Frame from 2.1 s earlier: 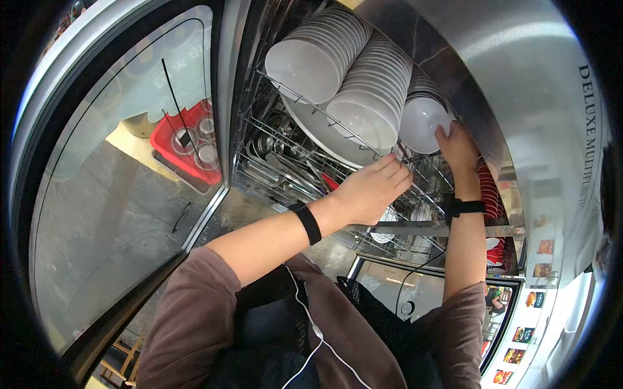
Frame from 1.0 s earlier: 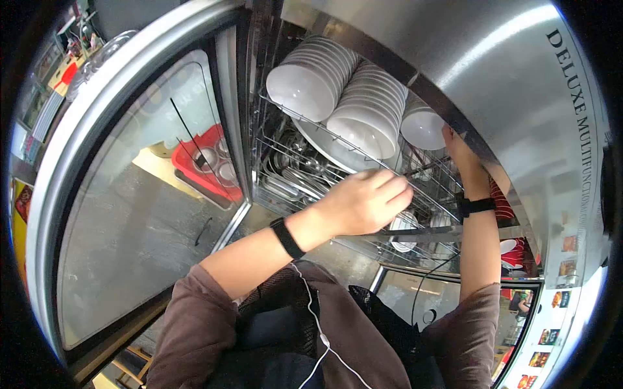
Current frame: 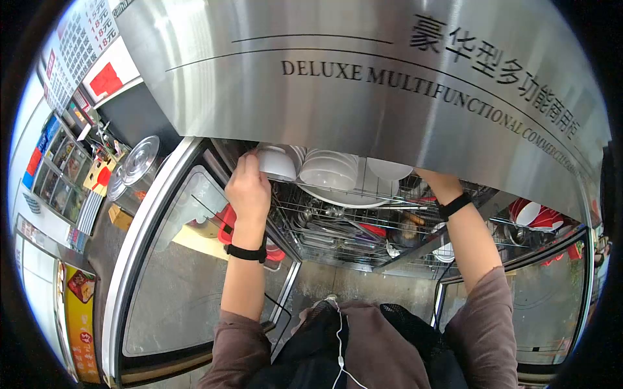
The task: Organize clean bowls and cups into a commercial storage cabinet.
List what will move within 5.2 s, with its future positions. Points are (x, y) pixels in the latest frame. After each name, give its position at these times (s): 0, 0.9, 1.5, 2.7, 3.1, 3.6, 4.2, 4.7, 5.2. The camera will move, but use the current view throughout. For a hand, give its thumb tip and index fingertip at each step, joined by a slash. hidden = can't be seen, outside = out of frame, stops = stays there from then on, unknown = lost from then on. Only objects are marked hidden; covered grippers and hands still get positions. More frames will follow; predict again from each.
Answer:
white bowl: (275, 163) (397, 190) (384, 177) (385, 184) (383, 187) hidden hidden hidden hidden
white bowl: hidden (282, 163) (282, 163) (288, 164) (271, 167) (395, 201) (393, 187) (384, 189) (385, 185)
left hand: (254, 170)/(257, 156) (389, 176)/(386, 173) (324, 194)/(324, 195) (282, 140)/(282, 144) (278, 177)/(272, 193) (391, 236)/(401, 230) (405, 207)/(397, 201) (383, 210)/(378, 216) (300, 144)/(295, 131)
right hand: (413, 147)/(418, 131) (433, 188)/(430, 180) (417, 167)/(421, 162) (405, 176)/(415, 171) (406, 173)/(414, 165) (417, 176)/(418, 167) (411, 178)/(414, 170) (404, 182)/(411, 173) (406, 181)/(414, 185)

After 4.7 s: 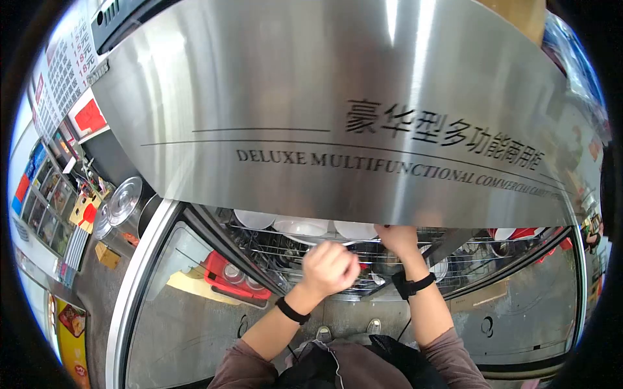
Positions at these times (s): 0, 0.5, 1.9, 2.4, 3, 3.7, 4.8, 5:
white bowl: (254, 219) hidden (360, 235) (355, 229) (361, 240) hidden hidden hidden
white bowl: hidden hidden (254, 218) (254, 218) (254, 218) (251, 217) (332, 256) (360, 238)
left hand: (353, 255)/(348, 261) (272, 195)/(268, 182) (355, 267)/(366, 251) (361, 242)/(369, 234) (365, 232)/(367, 221) (271, 227)/(270, 218) (323, 294)/(333, 288) (356, 262)/(364, 260)
right hand: (375, 221)/(382, 211) (377, 220)/(385, 222) (379, 218)/(384, 207) (381, 217)/(379, 220) (372, 220)/(376, 221) (380, 206)/(382, 195) stops

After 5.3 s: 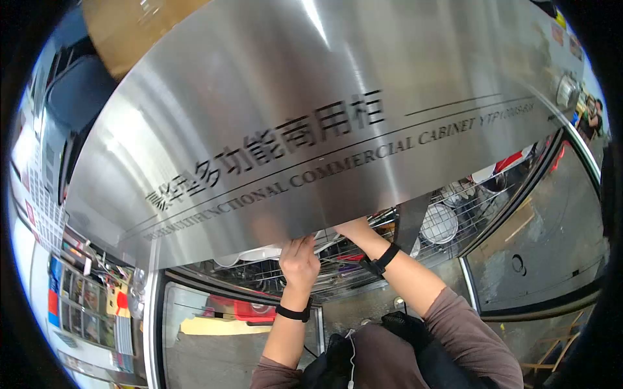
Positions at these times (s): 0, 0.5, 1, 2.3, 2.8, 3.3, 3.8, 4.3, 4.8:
white bowl: (226, 261) (226, 261) (226, 261) (202, 268) (304, 247) (319, 236) stops
left hand: (311, 245)/(312, 239) (319, 236)/(316, 236) (314, 244)/(315, 238) (214, 279)/(210, 276) (311, 271)/(316, 263) (319, 244)/(321, 240) (318, 234)/(318, 226) (300, 267)/(305, 259) (235, 259)/(233, 251)
right hand: (323, 207)/(326, 196) (319, 221)/(319, 203) (325, 214)/(328, 203) (326, 209)/(329, 196) (327, 210)/(330, 198) (322, 215)/(322, 200) (323, 221)/(325, 202) (326, 215)/(328, 201) (327, 213)/(330, 200)

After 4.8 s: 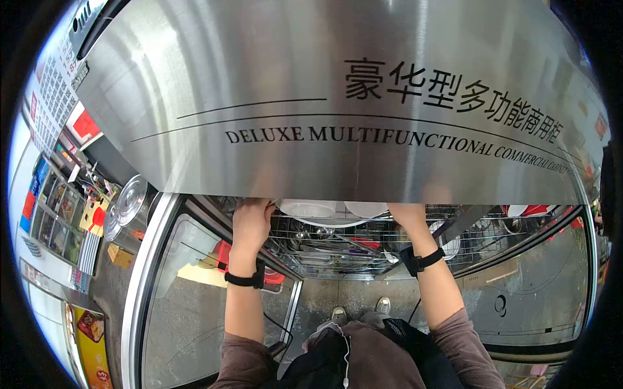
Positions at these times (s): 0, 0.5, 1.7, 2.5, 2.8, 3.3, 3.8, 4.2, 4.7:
white bowl: (263, 201) (262, 199) hidden (365, 209) (363, 209) (363, 209) (365, 211) (365, 211) hidden
white bowl: hidden hidden hidden (280, 206) (267, 205) (257, 204) (245, 203) (270, 230) (371, 216)
left hand: (270, 207)/(269, 197) (253, 205)/(254, 193) (374, 221)/(380, 213) (303, 230)/(305, 229) (265, 200)/(261, 196) (275, 175)/(271, 166) (267, 200)/(262, 197) (291, 256)/(287, 254) (376, 240)/(379, 228)

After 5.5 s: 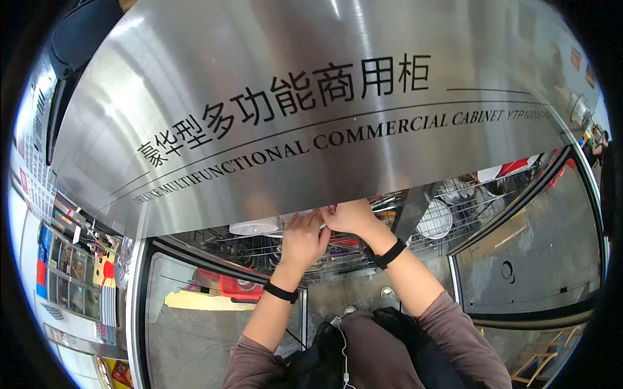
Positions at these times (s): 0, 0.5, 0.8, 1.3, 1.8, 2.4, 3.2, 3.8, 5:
left hand: (326, 228)/(321, 214) (324, 232)/(320, 217) (325, 230)/(319, 216) (323, 226)/(319, 221) (321, 230)/(317, 233) (319, 226)/(318, 225) stops
right hand: (319, 210)/(331, 207) (319, 208)/(337, 212) (321, 218)/(340, 221) (424, 256)/(443, 254) (495, 169)/(492, 184) (488, 159)/(487, 166) (423, 155)/(424, 144) (395, 149)/(398, 141) (483, 169)/(484, 164)

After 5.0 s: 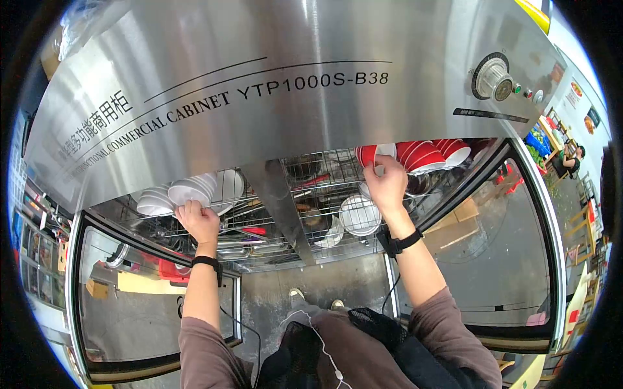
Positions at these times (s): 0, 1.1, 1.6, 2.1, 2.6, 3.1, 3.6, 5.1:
right hand: (370, 163)/(374, 158) (299, 155)/(296, 142) (333, 155)/(337, 143) (369, 165)/(373, 162) (339, 157)/(343, 149) (320, 145)/(322, 134) (371, 144)/(378, 139) (314, 167)/(312, 166)

